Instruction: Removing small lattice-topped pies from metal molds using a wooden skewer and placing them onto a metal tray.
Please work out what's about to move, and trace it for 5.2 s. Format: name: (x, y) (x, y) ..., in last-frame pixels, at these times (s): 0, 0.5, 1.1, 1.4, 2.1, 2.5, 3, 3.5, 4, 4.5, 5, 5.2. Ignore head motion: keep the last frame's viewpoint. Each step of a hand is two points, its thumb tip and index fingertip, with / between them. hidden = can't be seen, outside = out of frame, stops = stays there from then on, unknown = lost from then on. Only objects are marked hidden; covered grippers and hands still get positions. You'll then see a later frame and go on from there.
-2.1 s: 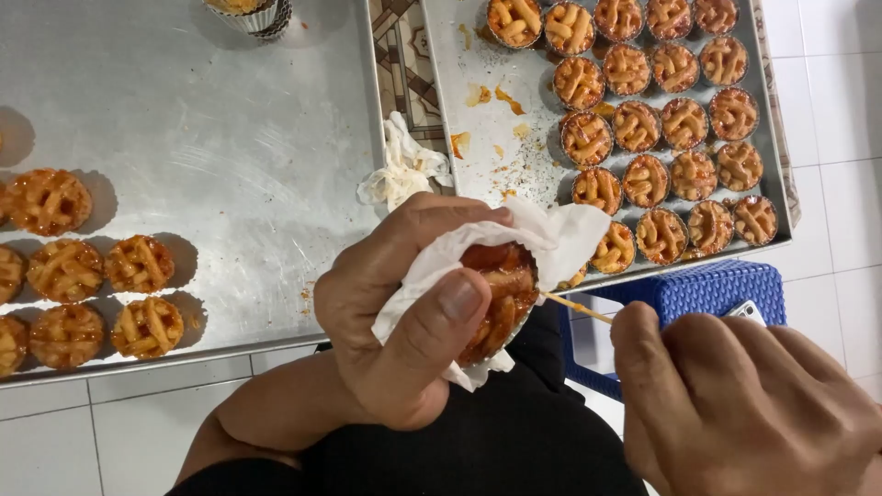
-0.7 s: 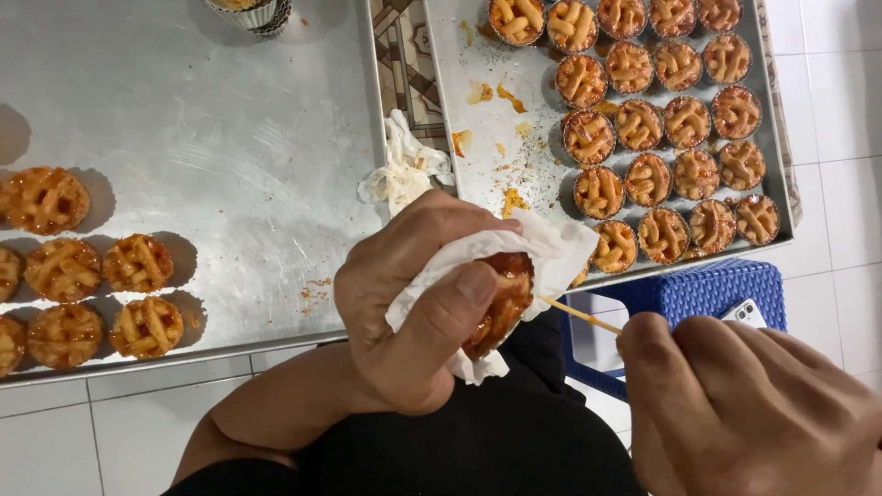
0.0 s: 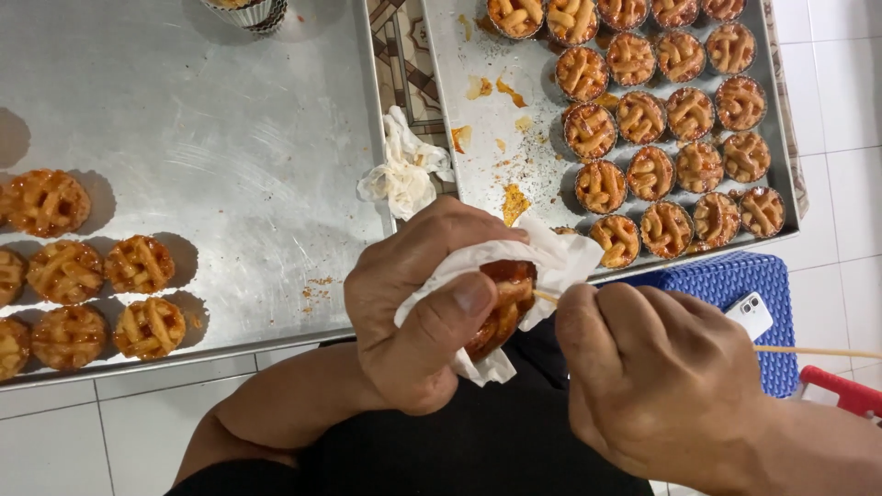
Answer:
lattice pie in fluted metal mold: (503, 303) (509, 293) (495, 307) (508, 304) (507, 289) (521, 303) (537, 319) (503, 280) (509, 317) (487, 299) (516, 273) (510, 277)
white paper tissue: (507, 255) (497, 251) (494, 248) (494, 256) (490, 271) (502, 289) (543, 260) (472, 249) (503, 278) (483, 266) (490, 261) (505, 256)
wooden skewer: (648, 324) (626, 319) (666, 365) (637, 343) (613, 337) (678, 325) (630, 362) (667, 358) (633, 349) (600, 333) (641, 304) (643, 298)
left hand: (478, 284)/(520, 235) (491, 285)/(521, 232) (482, 264)/(517, 233) (489, 277)/(527, 232) (487, 298)/(527, 239) (514, 328)/(539, 256) (532, 263)/(527, 270) (511, 308)/(493, 249) (446, 260)/(500, 296) (427, 249)/(484, 235) (466, 428)/(523, 209) (501, 363)/(471, 214)
right hand: (591, 337)/(573, 296) (654, 347)/(656, 328) (662, 387)/(689, 387) (679, 354)/(671, 340) (632, 346)/(645, 335) (598, 321)/(592, 305) (648, 361)/(665, 382) (650, 367)/(678, 394) (660, 358)/(679, 381) (611, 336)/(625, 341) (595, 303)/(589, 292) (603, 298)/(594, 289)

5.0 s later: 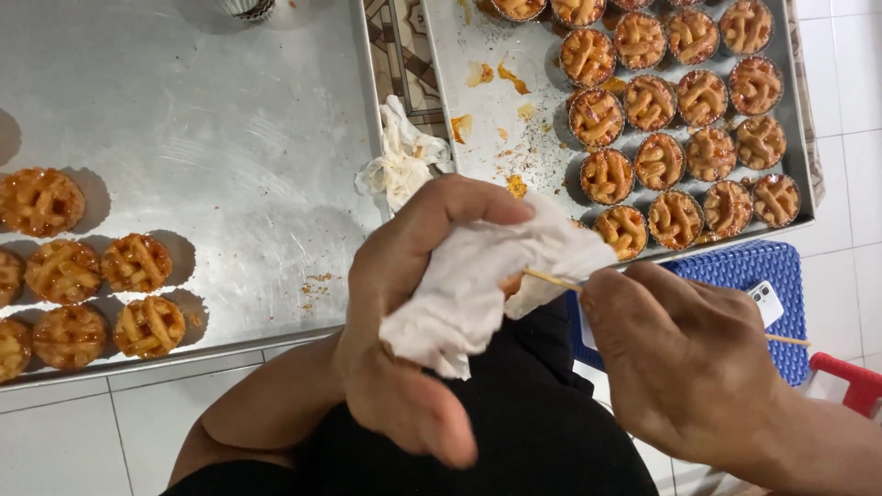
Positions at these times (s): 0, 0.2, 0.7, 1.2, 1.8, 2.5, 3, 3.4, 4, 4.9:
lattice pie in fluted metal mold: (510, 285) (506, 286) (499, 286) (524, 284) (466, 269) (490, 289) (526, 311) (472, 280) (503, 290) (522, 288)
white paper tissue: (482, 273) (500, 264) (490, 236) (504, 239) (463, 201) (471, 230) (506, 268) (463, 216) (480, 232) (500, 225)
wooden skewer: (648, 307) (649, 301) (601, 333) (605, 209) (611, 261) (618, 321) (589, 309) (640, 331) (619, 312) (651, 321)
left hand: (454, 458)/(520, 213) (497, 375)/(463, 220) (493, 298)/(484, 247) (490, 273)/(543, 188) (394, 211)/(427, 200) (437, 268)/(442, 246) (486, 296)/(506, 245) (418, 244)/(419, 202) (456, 281)/(474, 205) (431, 262)/(464, 212)
right hand: (599, 305)/(592, 294) (608, 301)/(598, 290) (617, 327)/(627, 375) (589, 254)/(587, 214) (695, 288)/(672, 243) (682, 329)/(645, 280) (626, 329)/(608, 280) (659, 346)/(668, 299) (648, 324)/(648, 318) (695, 320)/(691, 288)

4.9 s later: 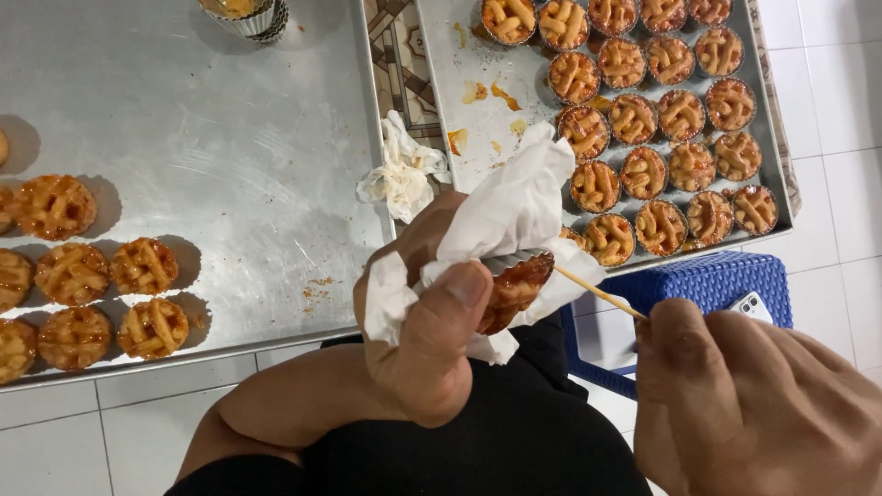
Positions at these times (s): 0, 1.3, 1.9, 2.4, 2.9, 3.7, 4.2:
lattice pie in fluted metal mold: (514, 287) (554, 285) (534, 296) (550, 304) (520, 301) (533, 310) (526, 300)
white paper tissue: (493, 229) (547, 250) (531, 240) (547, 267) (524, 247) (532, 256) (529, 254)
wooden skewer: (631, 311) (599, 291) (633, 307) (612, 303) (651, 313) (622, 321) (621, 320)
left hand: (430, 263)/(459, 218) (531, 280)/(558, 278) (503, 268)/(486, 223) (503, 262)/(555, 252) (502, 237)/(534, 271) (502, 237)/(537, 263) (514, 250)/(509, 309)
right hand: (672, 312)/(663, 276) (642, 314)/(636, 296) (662, 325)/(656, 283) (652, 308)/(659, 310) (654, 332)/(667, 287) (640, 323)/(659, 314) (631, 312)/(658, 331)

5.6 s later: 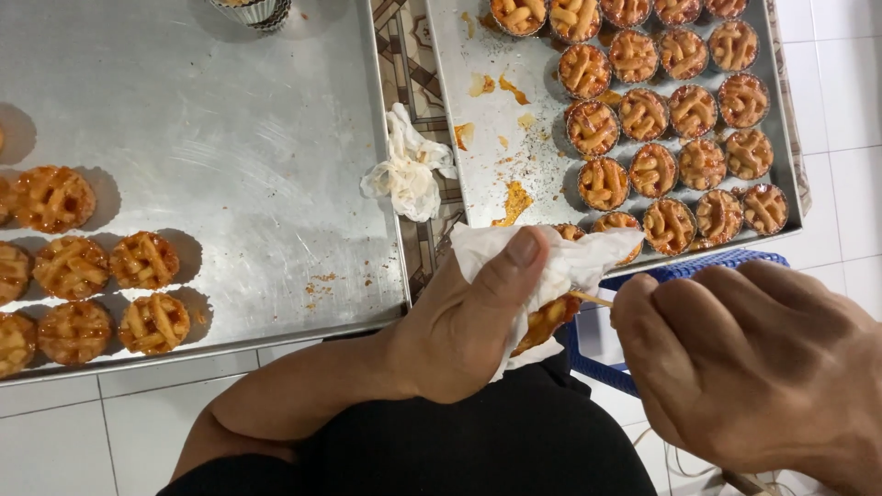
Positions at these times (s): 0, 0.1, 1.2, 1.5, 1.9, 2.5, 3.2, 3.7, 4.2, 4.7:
lattice pie in fluted metal mold: (547, 321) (551, 324) (549, 251) (493, 231) (459, 235) (470, 284) (454, 245) (454, 225) (461, 219) (359, 192)
white paper tissue: (558, 269) (562, 269) (504, 209) (464, 157) (446, 160) (433, 214) (410, 223) (420, 184) (428, 161) (327, 125)
wooden skewer: (606, 303) (609, 307) (701, 292) (607, 345) (588, 340) (558, 352) (603, 331) (677, 341) (677, 352) (554, 226)
left hand: (538, 232)/(510, 303) (541, 248)/(529, 272) (509, 236)/(564, 212) (468, 198)/(535, 167) (411, 193)/(483, 157) (498, 283)/(532, 229) (440, 272)/(430, 161) (465, 231)/(468, 196) (457, 240)/(439, 173) (320, 163)/(375, 149)
right hand: (626, 308)/(641, 304) (630, 307)/(645, 306) (716, 292)/(730, 276) (610, 337)/(627, 327) (597, 340)/(611, 308) (574, 368)/(577, 336) (510, 301)/(514, 307) (529, 283)/(522, 272) (518, 277)/(521, 276) (511, 258)/(534, 193)

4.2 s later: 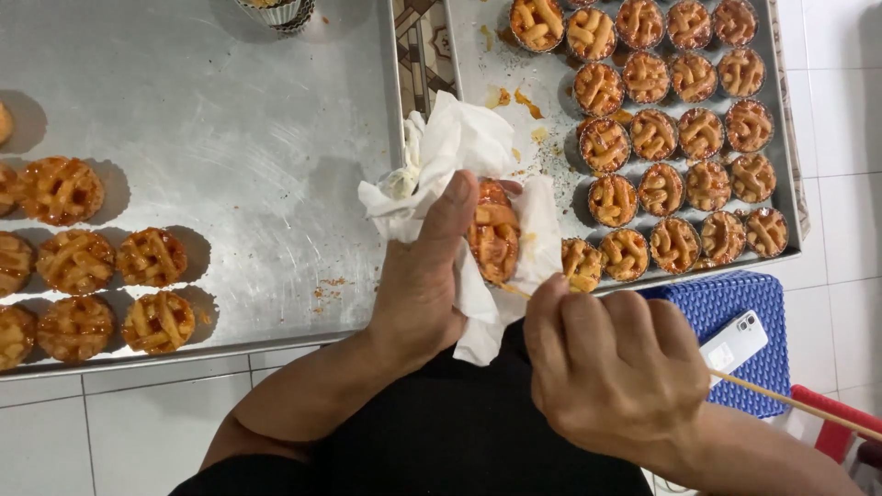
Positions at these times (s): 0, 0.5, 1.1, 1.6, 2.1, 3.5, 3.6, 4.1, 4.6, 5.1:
lattice pie in fluted metal mold: (492, 231) (403, 202) (317, 189) (387, 231) (401, 238) (410, 260) (425, 263) (409, 241) (412, 257) (411, 256)
white paper tissue: (462, 172) (377, 133) (254, 115) (310, 146) (331, 158) (337, 183) (354, 190) (349, 161) (351, 183) (345, 196)
wooden skewer: (717, 373) (594, 244) (494, 107) (553, 282) (524, 277) (540, 293) (535, 295) (547, 300) (539, 285) (511, 276)
left hand: (484, 251)/(475, 185) (368, 171)/(420, 159) (270, 148)/(326, 118) (339, 182)/(382, 122) (385, 202)/(386, 161) (381, 220)/(381, 228) (396, 225)/(394, 212) (410, 229)/(411, 200) (395, 223)/(387, 205) (396, 243)/(367, 202)
right hand: (553, 292)/(554, 291) (548, 273)/(575, 210) (518, 141)/(490, 122) (579, 289)/(563, 268) (544, 275)/(548, 272) (558, 287)/(585, 341) (558, 293)/(568, 313) (582, 294)/(568, 318) (559, 285)/(567, 299) (528, 279)/(527, 275)

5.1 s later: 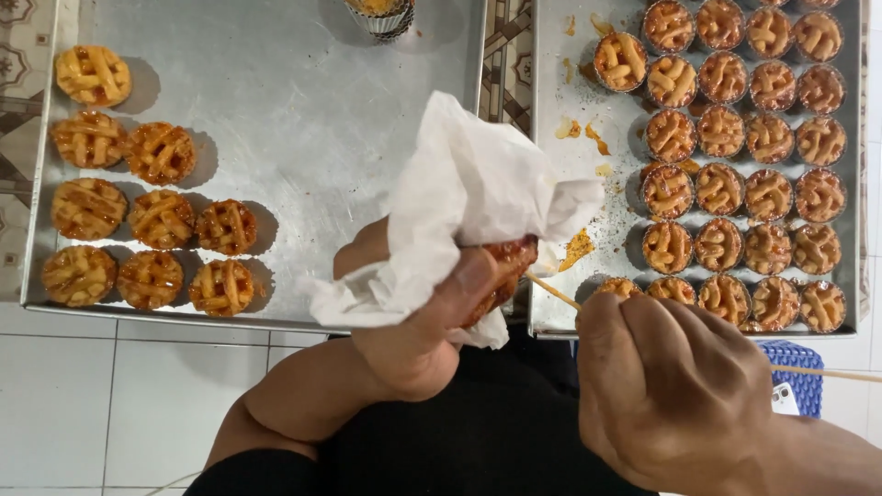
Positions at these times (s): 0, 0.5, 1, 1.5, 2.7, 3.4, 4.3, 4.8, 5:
lattice pie in fluted metal mold: (502, 274) (478, 251) (495, 271) (527, 280) (509, 276) (512, 291) (504, 289) (517, 294) (518, 285)
white paper tissue: (452, 209) (445, 171) (460, 193) (496, 215) (481, 207) (504, 211) (475, 214) (500, 221) (501, 214)
wooden skewer: (579, 307) (621, 325) (609, 312) (570, 289) (569, 278) (595, 315) (619, 301) (587, 289) (630, 308)
left hand: (492, 260)/(469, 218) (492, 230)/(526, 238) (483, 239)/(464, 211) (409, 253)/(508, 208) (498, 248)/(486, 219) (477, 255)/(536, 233) (488, 270)/(492, 215) (496, 307)/(501, 273) (502, 293)/(506, 265)
right hand: (596, 313)/(595, 309) (640, 320)/(641, 372) (638, 311)/(644, 345) (598, 309)/(589, 285) (595, 290)/(595, 291) (598, 321)/(619, 314) (632, 315)/(648, 312) (611, 287)/(605, 290) (644, 308)/(655, 327)

